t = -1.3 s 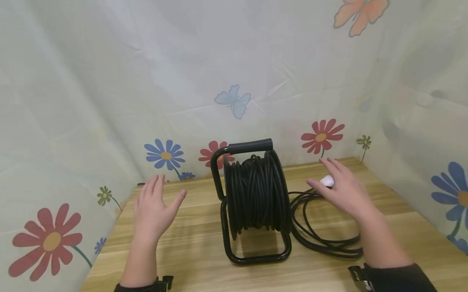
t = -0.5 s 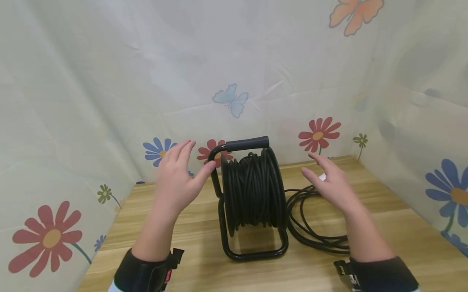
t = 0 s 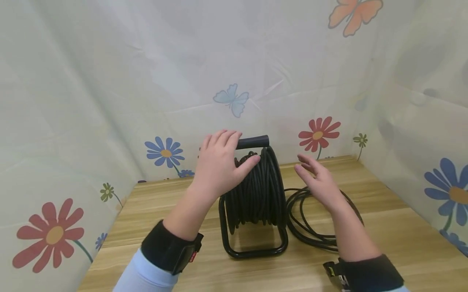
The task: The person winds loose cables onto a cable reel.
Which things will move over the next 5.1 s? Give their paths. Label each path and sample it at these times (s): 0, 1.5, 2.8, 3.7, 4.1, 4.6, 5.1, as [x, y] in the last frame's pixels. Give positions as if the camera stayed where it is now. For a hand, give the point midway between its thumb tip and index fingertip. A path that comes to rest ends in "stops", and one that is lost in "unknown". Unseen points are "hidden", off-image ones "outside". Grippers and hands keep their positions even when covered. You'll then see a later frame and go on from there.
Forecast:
black cable reel with blue socket face: [252, 195] [243, 196] [223, 199] [205, 200] [198, 207] stops
left hand: [253, 146] [258, 142] [230, 152] [208, 159] [199, 164] [205, 158] [195, 158]
right hand: [299, 161] [287, 159] [274, 163] [252, 170] [247, 174] [251, 172] [245, 176]

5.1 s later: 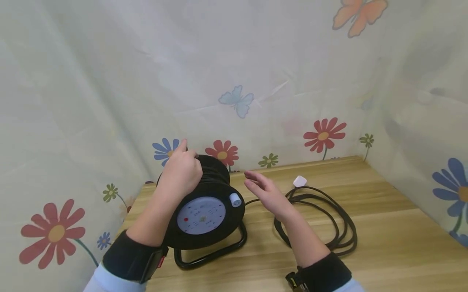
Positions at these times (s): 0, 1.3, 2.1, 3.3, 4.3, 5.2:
black cable reel with blue socket face: [203, 205] [190, 210] [189, 210] [188, 209] [187, 210] [180, 206]
loose black cable with white plug: [317, 220] [317, 220] [311, 223] hidden [340, 204] [341, 205]
left hand: [201, 158] [186, 163] [186, 164] [186, 164] [186, 156] [211, 206]
right hand: [249, 176] [240, 182] [275, 230] unknown

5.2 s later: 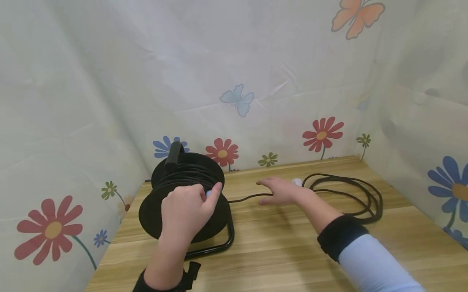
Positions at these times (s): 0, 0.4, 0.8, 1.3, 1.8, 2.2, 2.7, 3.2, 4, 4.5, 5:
left hand: [214, 196] [217, 200] [217, 200] [215, 201] [216, 204] [217, 207] [218, 206] [224, 209] [231, 226] [229, 233] [222, 238]
right hand: [261, 191] [247, 199] [244, 207] [252, 204] [278, 187] [303, 180] [304, 182] [298, 187] [276, 194] [267, 197] [256, 199]

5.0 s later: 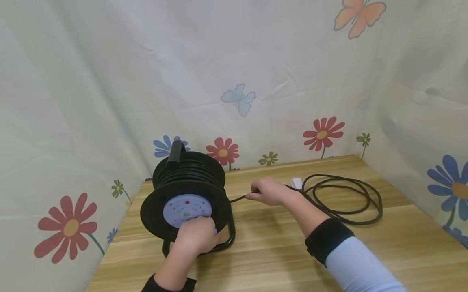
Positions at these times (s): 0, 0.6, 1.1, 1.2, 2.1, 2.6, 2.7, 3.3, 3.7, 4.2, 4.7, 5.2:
left hand: [221, 233] [217, 236] [218, 236] [219, 236] [218, 237] [214, 240] [211, 241] [196, 246] [186, 246] [168, 245] [160, 239] [155, 233]
right hand: [255, 196] [253, 197] [279, 187] [284, 185] [314, 176] [306, 179] [305, 179] [295, 183] [288, 186] [277, 191] [265, 194] [257, 194]

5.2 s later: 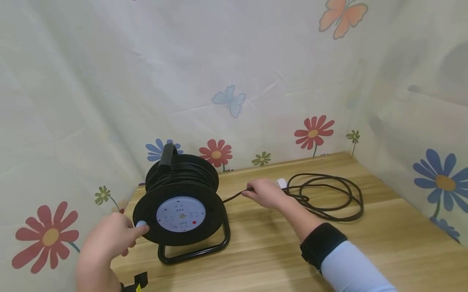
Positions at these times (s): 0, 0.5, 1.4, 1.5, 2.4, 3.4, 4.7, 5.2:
loose black cable with white plug: [324, 196] [318, 197] [319, 197] [319, 197] [319, 195] [316, 195] stops
left hand: [148, 234] [149, 229] [145, 228] [145, 228] [146, 229] [146, 228] [146, 226] [148, 221]
right hand: [249, 194] [243, 196] [259, 193] [261, 192] [272, 187] [293, 178] [296, 176] [291, 180]

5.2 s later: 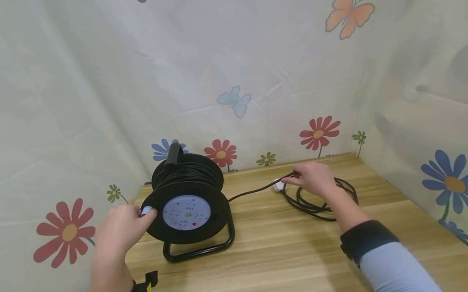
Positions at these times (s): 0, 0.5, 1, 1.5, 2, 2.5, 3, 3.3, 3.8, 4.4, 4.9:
left hand: [154, 218] [159, 209] [168, 199] [178, 194] [195, 195] [212, 194] [226, 199] [227, 200] stops
right hand: [295, 181] [286, 184] [279, 185] [271, 188] [261, 192] [249, 196] [239, 201] [238, 202] [258, 196] [291, 183] [314, 176]

